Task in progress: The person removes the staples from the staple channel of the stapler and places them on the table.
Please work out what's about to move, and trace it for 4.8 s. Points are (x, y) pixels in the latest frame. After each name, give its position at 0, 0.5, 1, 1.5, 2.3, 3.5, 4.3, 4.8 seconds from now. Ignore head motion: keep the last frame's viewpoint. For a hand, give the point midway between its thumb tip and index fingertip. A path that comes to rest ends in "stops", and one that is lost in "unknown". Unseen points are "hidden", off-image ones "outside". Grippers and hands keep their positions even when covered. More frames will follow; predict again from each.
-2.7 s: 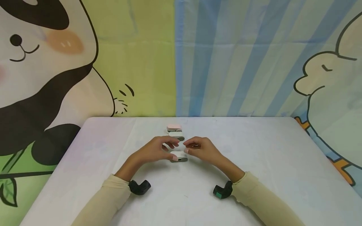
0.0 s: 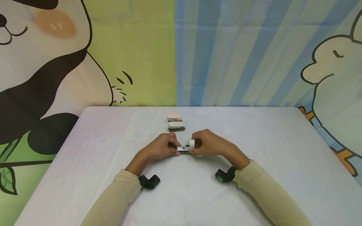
silver staple strip: (180, 148) (180, 148) (180, 148) (181, 148) (183, 147) (198, 129) (199, 117) (200, 117)
right hand: (192, 151) (195, 152) (179, 145) (184, 152) (186, 150) (199, 130) (200, 116) (202, 117)

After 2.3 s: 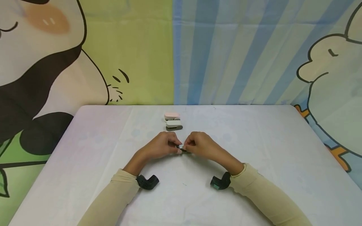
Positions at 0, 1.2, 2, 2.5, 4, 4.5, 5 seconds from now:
white and gray mini stapler: (183, 150) (190, 148) (190, 148) (190, 148) (191, 148) (193, 149) (199, 144)
silver staple strip: (181, 146) (195, 128) (197, 115) stops
left hand: (180, 150) (179, 151) (179, 151) (179, 152) (179, 151) (181, 152) (188, 147)
right hand: (184, 149) (197, 129) (198, 115) (200, 116) (197, 148) (201, 149) (210, 141)

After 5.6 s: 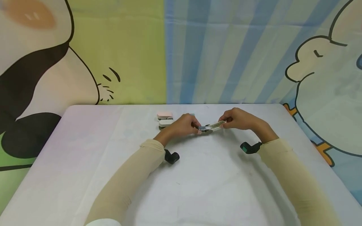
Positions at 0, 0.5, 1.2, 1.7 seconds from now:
white and gray mini stapler: (210, 128) (221, 115) stops
left hand: (200, 131) (210, 119) (215, 120) (215, 116)
right hand: (219, 125) (228, 112) (231, 113) (227, 102)

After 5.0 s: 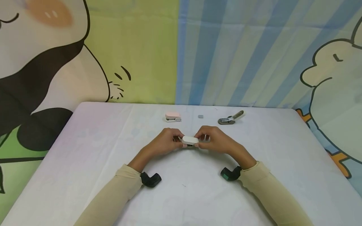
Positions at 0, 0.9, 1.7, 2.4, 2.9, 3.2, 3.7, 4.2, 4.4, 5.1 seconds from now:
white and gray mini stapler: (190, 141) (190, 147) (191, 146) (191, 146) (192, 146) (195, 147) (197, 146) (199, 146) (196, 147) (188, 150)
right hand: (194, 144) (187, 151) (188, 150) (190, 149) (194, 149) (198, 148) (202, 148) (203, 148) (200, 142) (189, 150)

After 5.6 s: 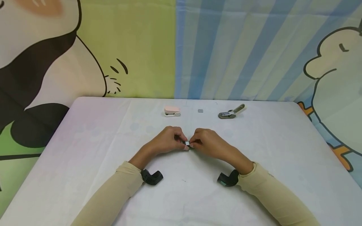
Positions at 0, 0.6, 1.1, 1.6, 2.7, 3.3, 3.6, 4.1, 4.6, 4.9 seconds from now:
white and gray mini stapler: (188, 146) (189, 146) (188, 147) (194, 144) stops
silver staple strip: (187, 143) (188, 143) (189, 143) (195, 131) (199, 117) stops
right hand: (189, 145) (190, 145) (190, 145) (197, 133) (200, 118) (201, 117) (202, 118) (203, 119) (204, 124) (203, 133)

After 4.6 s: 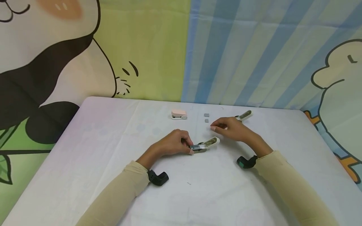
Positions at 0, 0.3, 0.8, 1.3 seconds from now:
right hand: (211, 128) (210, 137) (214, 145) (213, 145)

